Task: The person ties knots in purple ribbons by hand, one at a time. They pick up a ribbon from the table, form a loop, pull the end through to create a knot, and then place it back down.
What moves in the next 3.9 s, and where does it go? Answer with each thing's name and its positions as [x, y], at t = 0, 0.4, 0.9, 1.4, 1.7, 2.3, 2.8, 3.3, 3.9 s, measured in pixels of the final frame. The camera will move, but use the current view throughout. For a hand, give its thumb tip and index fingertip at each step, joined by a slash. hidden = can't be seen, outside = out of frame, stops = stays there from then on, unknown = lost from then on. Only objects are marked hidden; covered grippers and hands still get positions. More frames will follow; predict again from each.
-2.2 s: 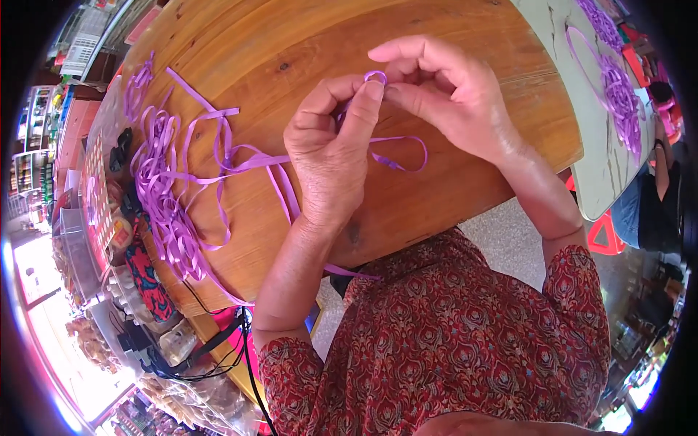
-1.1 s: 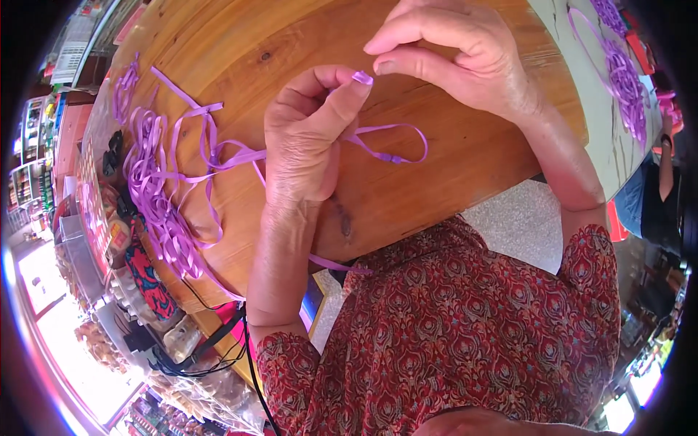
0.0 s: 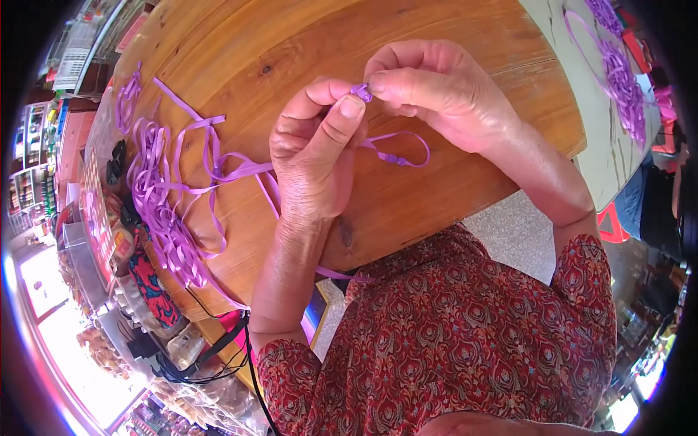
purple ribbon with clasp beads: [368, 141] [363, 141] [359, 141] [359, 138] [363, 137] [360, 155] [354, 153] [346, 147] [337, 148]
left hand: [351, 105]/[347, 87] [344, 100]/[343, 84] [346, 101]/[345, 87] [347, 111]/[349, 93] [356, 110]/[359, 98] [369, 111]/[362, 91] [350, 101]/[351, 90] [345, 114]/[339, 104] [334, 100]/[329, 93]
right hand: [377, 84]/[368, 89] [386, 79]/[374, 68] [391, 92]/[374, 87] [380, 105]/[370, 88] [389, 99]/[383, 90] [391, 86]/[386, 81] [383, 97]/[364, 65] [388, 108]/[388, 98] [393, 97]/[373, 51]

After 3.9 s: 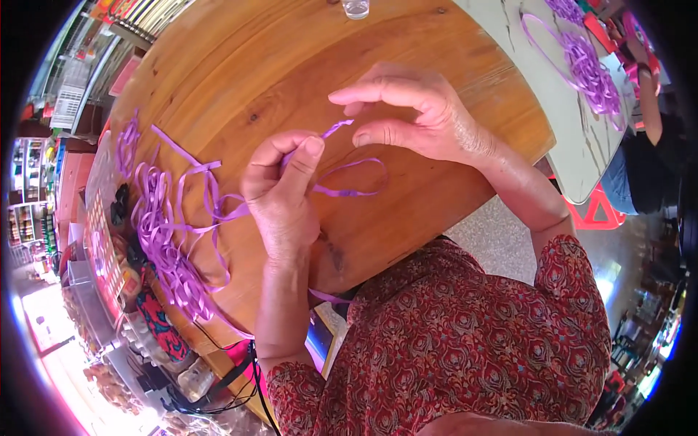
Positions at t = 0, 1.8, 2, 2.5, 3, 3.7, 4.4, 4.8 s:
purple ribbon with clasp beads: [318, 183] [412, 227] [407, 179] [447, 173] [442, 175] [403, 165] [400, 244] [345, 271]
left hand: [312, 143]/[307, 137] [358, 285]/[348, 282] [250, 296]/[240, 292] [165, 297]/[173, 283] [118, 276]/[134, 287] [210, 226]/[201, 210] [307, 238]/[287, 222] [284, 250]/[281, 234]
right hand: [362, 134]/[338, 98] [510, 165]/[496, 143] [600, 82]/[593, 63] [560, 138]/[555, 125] [556, 142]/[551, 134] [608, 85]/[598, 70] [410, 226]/[388, 187] [362, 260]/[347, 246]

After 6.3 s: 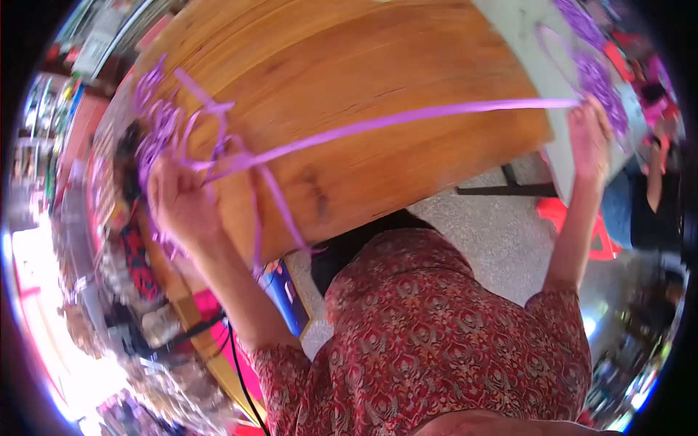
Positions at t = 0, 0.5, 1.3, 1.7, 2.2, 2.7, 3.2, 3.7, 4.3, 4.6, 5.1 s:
purple ribbon with clasp beads: [387, 120] [439, 142] [411, 143] [398, 145] [403, 147] [412, 144] [408, 125] [335, 145] [350, 207] [352, 208] [356, 202]
left hand: [164, 159]/[168, 176] [228, 142]/[234, 138] [386, 124]/[387, 110] [382, 134]/[384, 120] [380, 132]/[383, 115] [350, 122]/[357, 108] [359, 118]/[370, 103] [159, 141]/[172, 116] [319, 147]/[334, 148] [340, 153]/[352, 166] [353, 161]/[354, 150]
right hand: [592, 113]/[595, 106] [568, 81]/[557, 52] [438, 116]/[428, 87] [416, 130]/[412, 103] [403, 129]/[393, 86] [387, 167]/[379, 120] [378, 166]/[374, 142] [597, 105]/[581, 69] [370, 150]/[354, 125] [371, 165]/[359, 143] [375, 162]/[362, 142]

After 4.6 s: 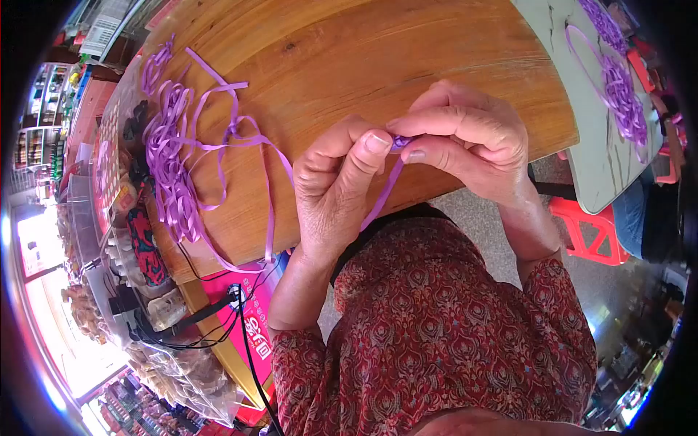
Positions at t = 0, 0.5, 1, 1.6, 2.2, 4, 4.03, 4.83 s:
purple ribbon with clasp beads: [384, 196] [388, 190] [389, 178] [408, 145] [416, 151] [420, 127] [421, 127] [411, 172]
left hand: [375, 136]/[387, 151] [387, 146]/[389, 134] [387, 148]/[385, 132] [398, 155]/[395, 142] [410, 162]/[409, 154] [418, 233]/[425, 219] [418, 234]/[427, 220] [411, 196]/[398, 175]
right hand: [407, 152]/[398, 128] [411, 149]/[400, 127] [417, 146]/[418, 123] [419, 149]/[420, 134] [423, 167]/[424, 142] [452, 251]/[452, 227] [452, 253]/[454, 230] [422, 161]/[421, 195]

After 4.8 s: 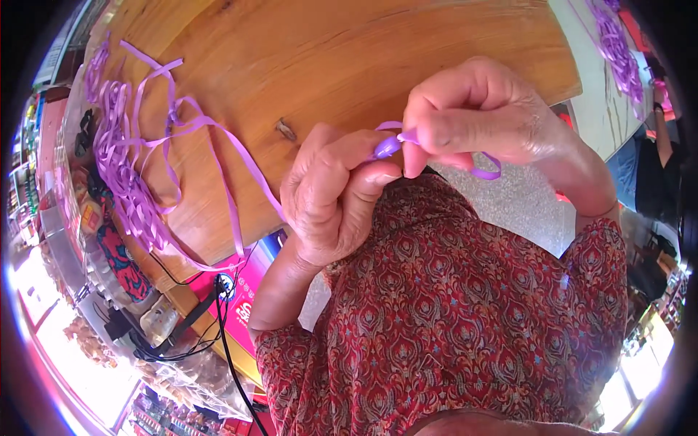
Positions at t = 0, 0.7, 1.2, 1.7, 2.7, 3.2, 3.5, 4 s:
purple ribbon with clasp beads: [401, 136] [588, 70] hidden hidden hidden hidden hidden hidden
purple ribbon with loose ends: [172, 116] [172, 116] [172, 116] [172, 116] [186, 83] [360, 50] outside [231, 113]
left hand: [402, 167]/[382, 141] [324, 110]/[325, 98] [361, 103]/[354, 93] [257, 208]/[245, 211] [143, 132]/[138, 109] outside [241, 10]/[239, 16] outside

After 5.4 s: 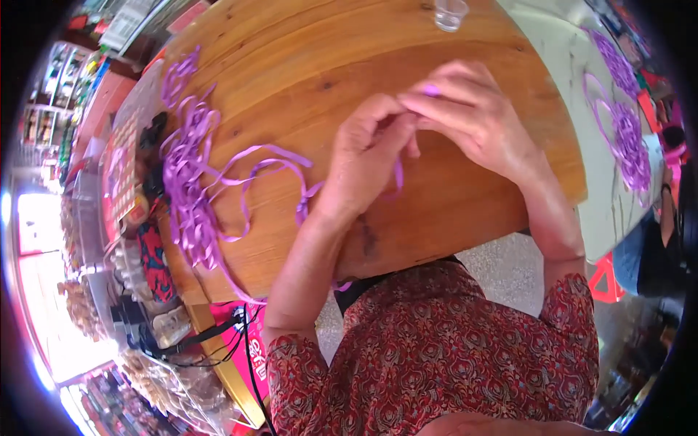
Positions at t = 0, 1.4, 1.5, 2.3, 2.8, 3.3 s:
purple ribbon with loose ends: [314, 191] [313, 200] [314, 200] [318, 198] [320, 197] [387, 186]
left hand: [412, 116]/[418, 118] [405, 108]/[402, 99] [407, 110]/[405, 101] [410, 119]/[412, 115] [404, 119]/[406, 113] [412, 127]/[411, 124]
right hand: [429, 118]/[413, 99] [449, 111]/[414, 91] [449, 112]/[415, 90] [426, 125]/[415, 102] [431, 129]/[415, 107] [431, 127]/[426, 107]

